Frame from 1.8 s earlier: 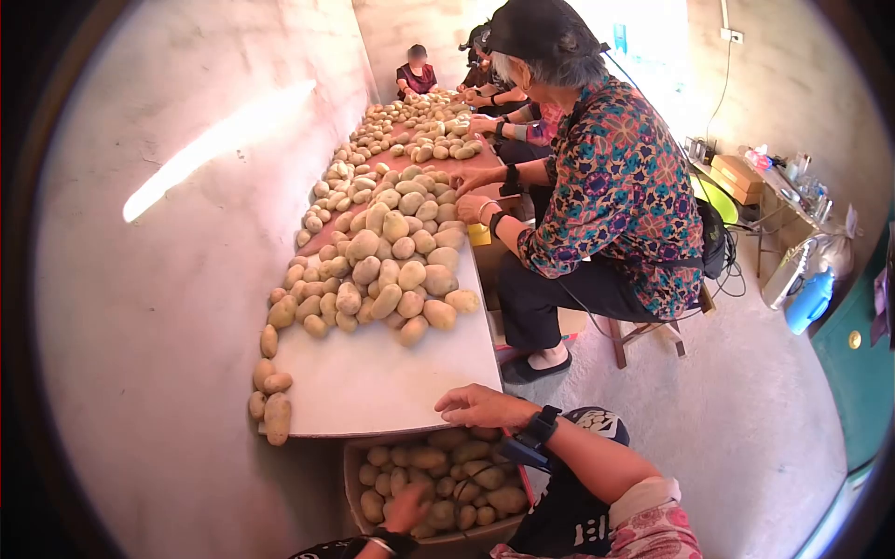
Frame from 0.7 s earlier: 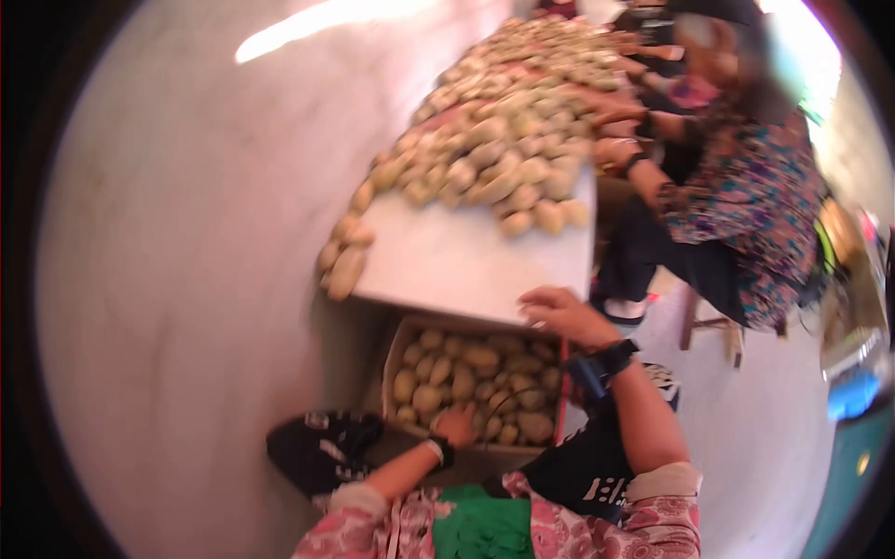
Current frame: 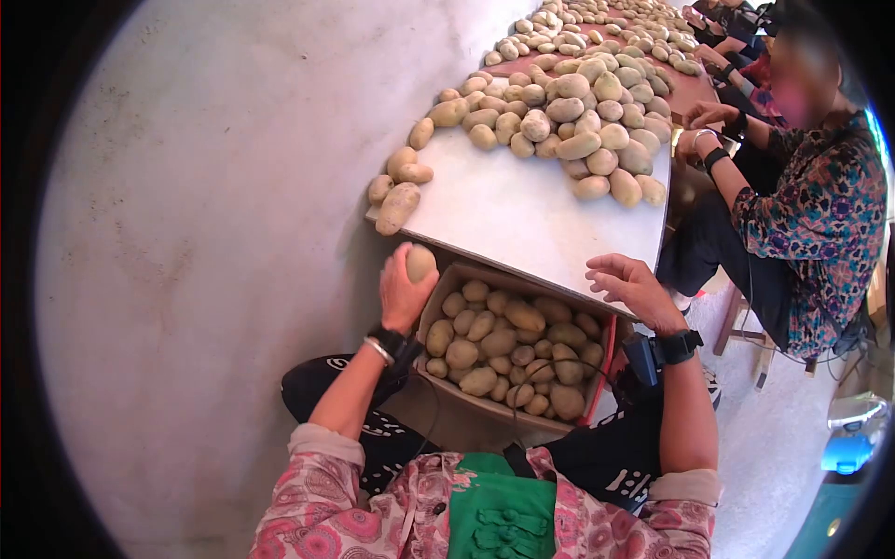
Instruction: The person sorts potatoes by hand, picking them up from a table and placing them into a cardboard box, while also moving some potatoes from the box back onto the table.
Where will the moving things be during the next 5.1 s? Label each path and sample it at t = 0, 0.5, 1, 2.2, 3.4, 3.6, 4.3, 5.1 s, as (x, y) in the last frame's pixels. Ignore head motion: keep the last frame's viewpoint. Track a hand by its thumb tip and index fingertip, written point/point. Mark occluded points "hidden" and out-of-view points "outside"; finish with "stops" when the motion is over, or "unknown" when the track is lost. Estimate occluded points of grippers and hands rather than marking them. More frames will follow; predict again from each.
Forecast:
large round pale potato: (420, 263) (425, 203) (438, 205) (421, 210) (415, 218) stops
long golden potato: (524, 316) (524, 316) (524, 316) (524, 316) (540, 320) (529, 297) (494, 205) (435, 185)
left hand: (435, 274)/(411, 247) (437, 216)/(415, 186) (450, 209)/(428, 189) (440, 217)/(400, 191) (544, 338)/(545, 302) (533, 322)/(526, 274) (337, 217)/(339, 212) (363, 215)/(378, 217)
right hand: (599, 276)/(590, 266) (598, 273)/(590, 265) (595, 275)/(587, 268) (597, 282)/(589, 275) (580, 286)/(574, 278) (555, 284)/(541, 279) (497, 208)/(507, 200) (437, 191)/(444, 174)

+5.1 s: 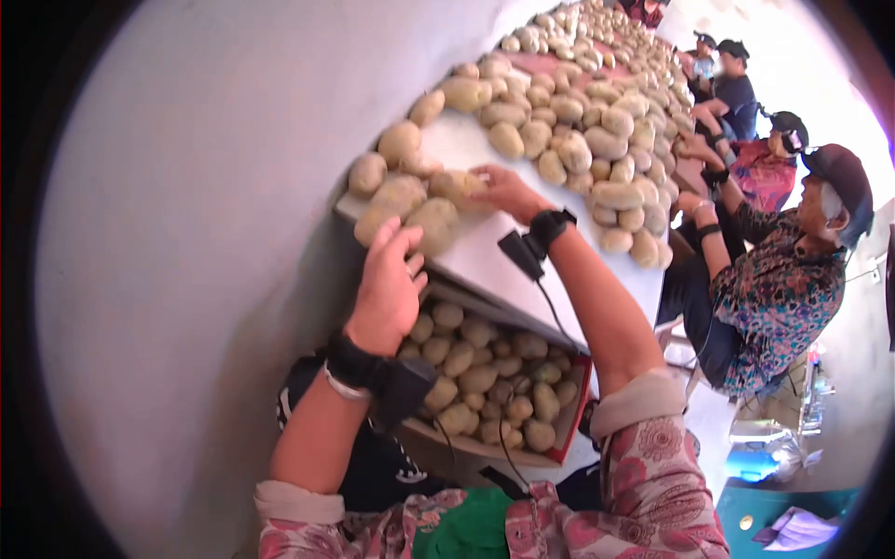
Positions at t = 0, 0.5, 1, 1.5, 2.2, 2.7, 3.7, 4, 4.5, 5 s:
dark-speckled potato: hidden hidden hidden (546, 396) (522, 331) (462, 140) (442, 147) stops
left hand: (403, 224)/(398, 220) (427, 222)/(417, 213) (424, 242)/(428, 211) (370, 200)/(362, 185) (335, 212)/(340, 194) (319, 216)/(322, 197) (347, 224)/(351, 206) (370, 218)/(374, 203) (388, 212)/(389, 200) (385, 203)/(386, 192)
right hand: (465, 197)/(468, 175) (473, 196)/(476, 173) (759, 356)/(751, 323) (539, 406)/(546, 385) (545, 346)/(512, 312) (467, 168)/(467, 128) (458, 153)/(458, 133) (494, 337)/(472, 316) (470, 393)/(467, 371) (478, 388)/(471, 369)

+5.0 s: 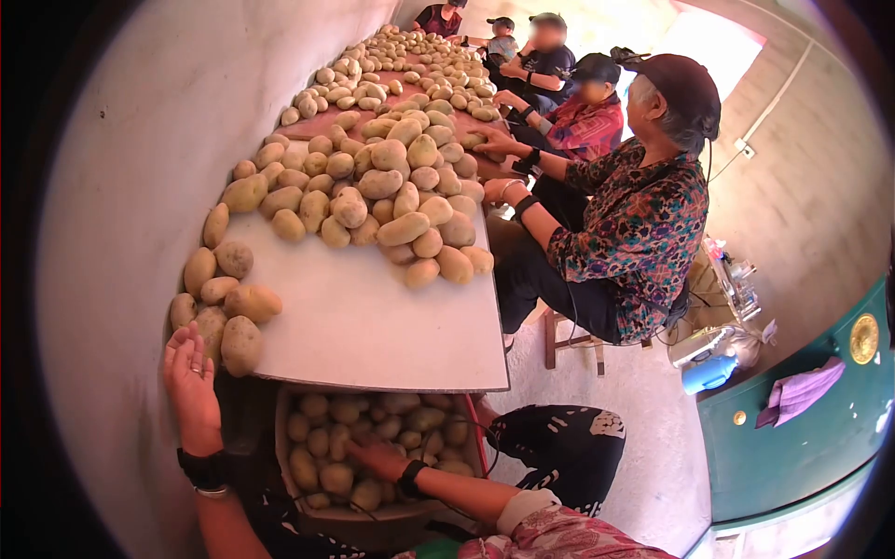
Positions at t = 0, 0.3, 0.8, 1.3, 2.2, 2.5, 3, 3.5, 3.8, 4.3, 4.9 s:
brown oval potato: hidden hidden (318, 444) (284, 249) (267, 259) stops
left hand: (183, 342)/(184, 330) (180, 340)/(180, 325) (169, 343)/(167, 326) (163, 336)/(164, 325) (169, 337)/(171, 325) (169, 335)/(170, 321) (173, 336)/(177, 318) (170, 334)/(172, 320) (174, 334)/(174, 319) (180, 330)/(182, 316) (174, 330)/(175, 318)
right hand: (365, 459)/(349, 445) (366, 462)/(345, 444) (323, 450)/(312, 426) (280, 227)/(294, 222) (287, 267)/(298, 242) (351, 386)/(334, 374) (395, 460)/(379, 448) (392, 460)/(370, 445) (388, 473)/(374, 447) (380, 485)/(380, 468) (369, 471)/(366, 456)

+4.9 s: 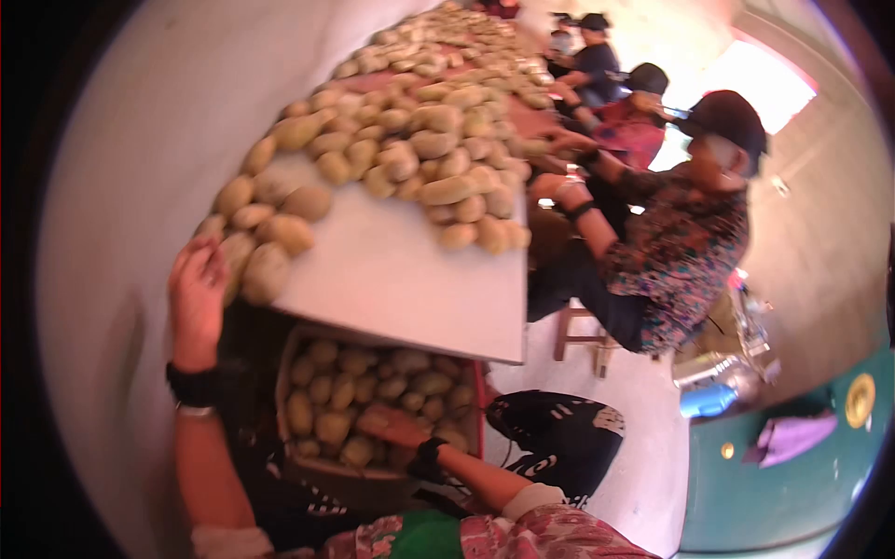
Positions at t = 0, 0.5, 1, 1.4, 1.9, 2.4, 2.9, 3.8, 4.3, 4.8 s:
pinkish blotchy potato: hidden (350, 389) (308, 275) (299, 272) (299, 260) stops
plump tan potato: hidden hidden hidden hidden hidden hidden hidden (336, 329) (334, 211) (334, 222)
left hand: (201, 252)/(204, 240) (187, 246)/(190, 234) (184, 246)/(188, 235) (190, 250)/(194, 239) (206, 240)/(208, 227) (208, 239)/(211, 227) (215, 238)/(218, 227) (193, 239)/(196, 226) (199, 221)/(204, 210) (201, 220)/(205, 209)
right hand: (369, 429)/(368, 414) (362, 382)/(342, 373) (299, 294)/(307, 258) (299, 304)/(309, 274) (323, 322)/(325, 298) (403, 427)/(396, 416) (403, 420)/(398, 410) (351, 310)/(331, 306) (327, 222)/(335, 200) (332, 238)/(345, 203)

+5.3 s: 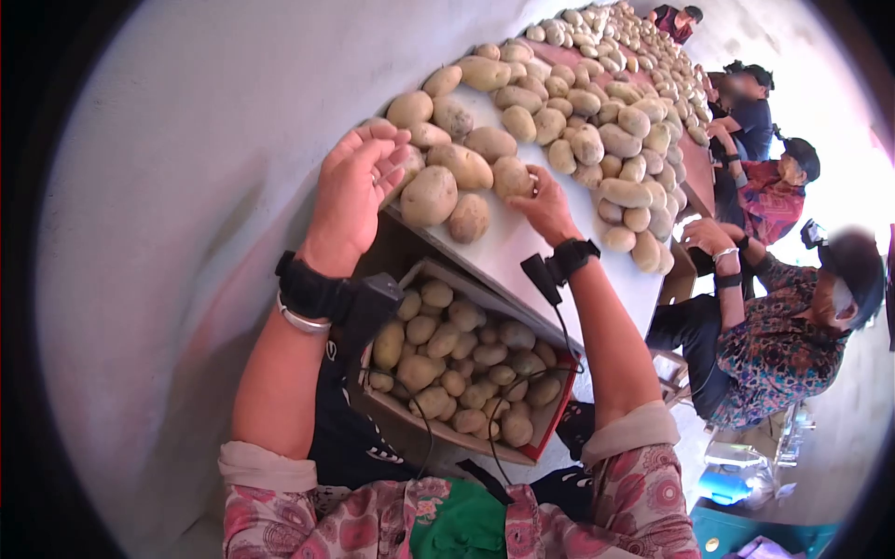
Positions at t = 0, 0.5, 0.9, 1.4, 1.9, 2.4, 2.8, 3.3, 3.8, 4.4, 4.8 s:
chunky beige potato: (417, 372) (417, 372) (417, 372) (413, 360) (470, 285) (496, 92) (485, 120) stops
greenish oblong potato: hidden hidden hidden hidden hidden hidden hidden hidden hidden (501, 373) (453, 386)
left hand: (382, 139)/(391, 130) (383, 136)/(392, 128) (378, 140)/(386, 132) (366, 144)/(372, 132) (352, 139)/(359, 127) (379, 140)/(384, 128) (380, 142)/(388, 131) (382, 138)/(388, 130) (356, 148)/(360, 138) (356, 154)/(360, 145) unknown
right hand: (509, 197)/(526, 167) (527, 237)/(533, 214) (462, 382)/(455, 364) (406, 370)/(406, 363) (467, 305)/(457, 263) (480, 93)/(488, 84) (511, 105)/(502, 93) (659, 390)/(639, 362) (530, 383)/(535, 356) (500, 391)/(513, 362) (455, 397)/(455, 363)

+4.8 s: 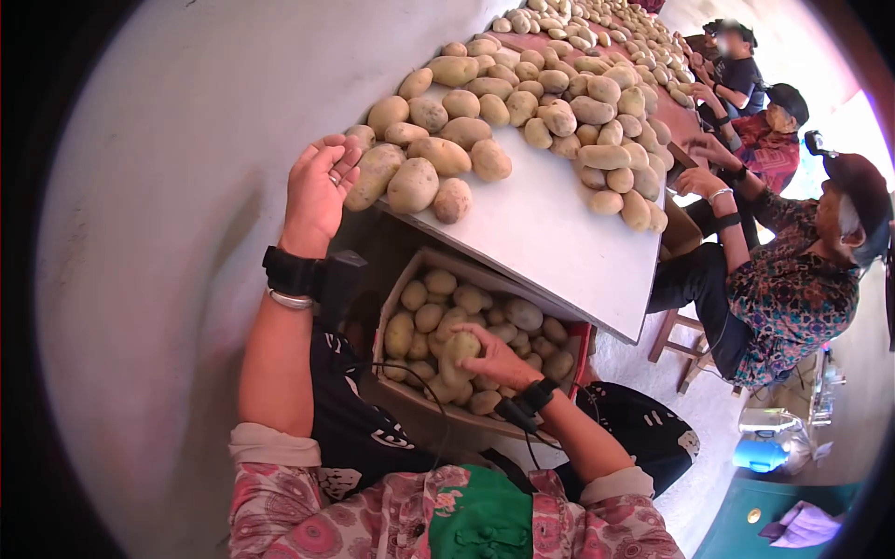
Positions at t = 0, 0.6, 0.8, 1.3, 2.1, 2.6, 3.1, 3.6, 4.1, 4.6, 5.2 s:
greenish oblong potato: (459, 356) (484, 215) (485, 222) (497, 236) (492, 243) stops
yellowish oval potato: (445, 390) (445, 390) (445, 390) (445, 390) (445, 390) (444, 401) (442, 413) (550, 345) (544, 164) (513, 159) (513, 159)
right hand: (460, 364)/(459, 333) (481, 231)/(497, 198) (484, 245)/(501, 209) (493, 266)/(517, 234) (457, 389)/(458, 377) (439, 408)/(434, 394) (450, 424)/(444, 399) (541, 361)/(557, 317) (531, 180)/(562, 153) (533, 176)/(540, 155) (641, 363)/(633, 346)

